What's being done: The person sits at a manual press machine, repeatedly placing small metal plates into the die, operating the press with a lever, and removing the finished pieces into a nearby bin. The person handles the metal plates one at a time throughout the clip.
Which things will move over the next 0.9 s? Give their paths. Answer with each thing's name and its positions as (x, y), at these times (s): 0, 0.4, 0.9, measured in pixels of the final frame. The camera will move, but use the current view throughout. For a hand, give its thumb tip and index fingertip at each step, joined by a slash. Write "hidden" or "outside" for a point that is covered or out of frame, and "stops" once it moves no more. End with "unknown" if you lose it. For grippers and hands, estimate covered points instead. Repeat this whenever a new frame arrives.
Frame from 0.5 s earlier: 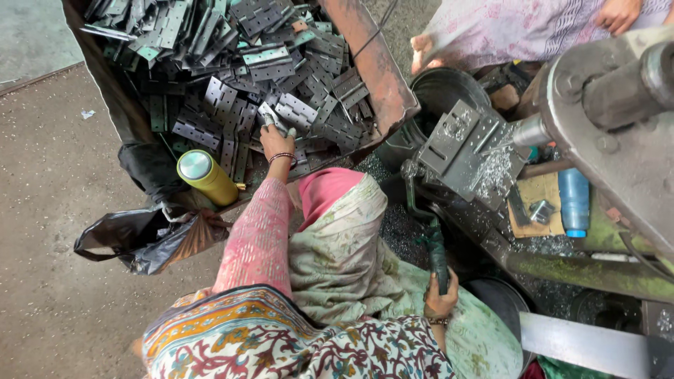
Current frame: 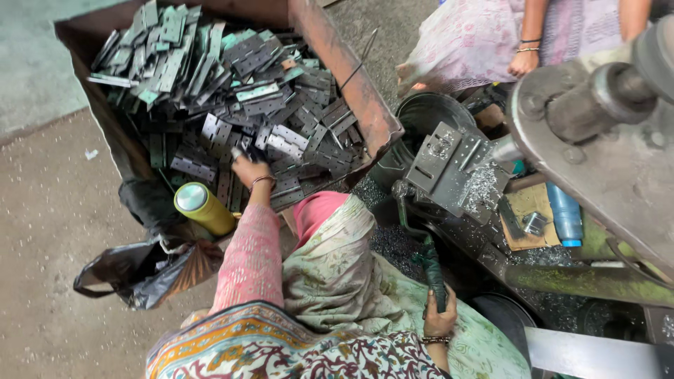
small metal hinge plate: (243, 154) (265, 145) (430, 157)
left hand: (257, 161)/(232, 147) (273, 146)/(249, 135) (414, 152)/(423, 127)

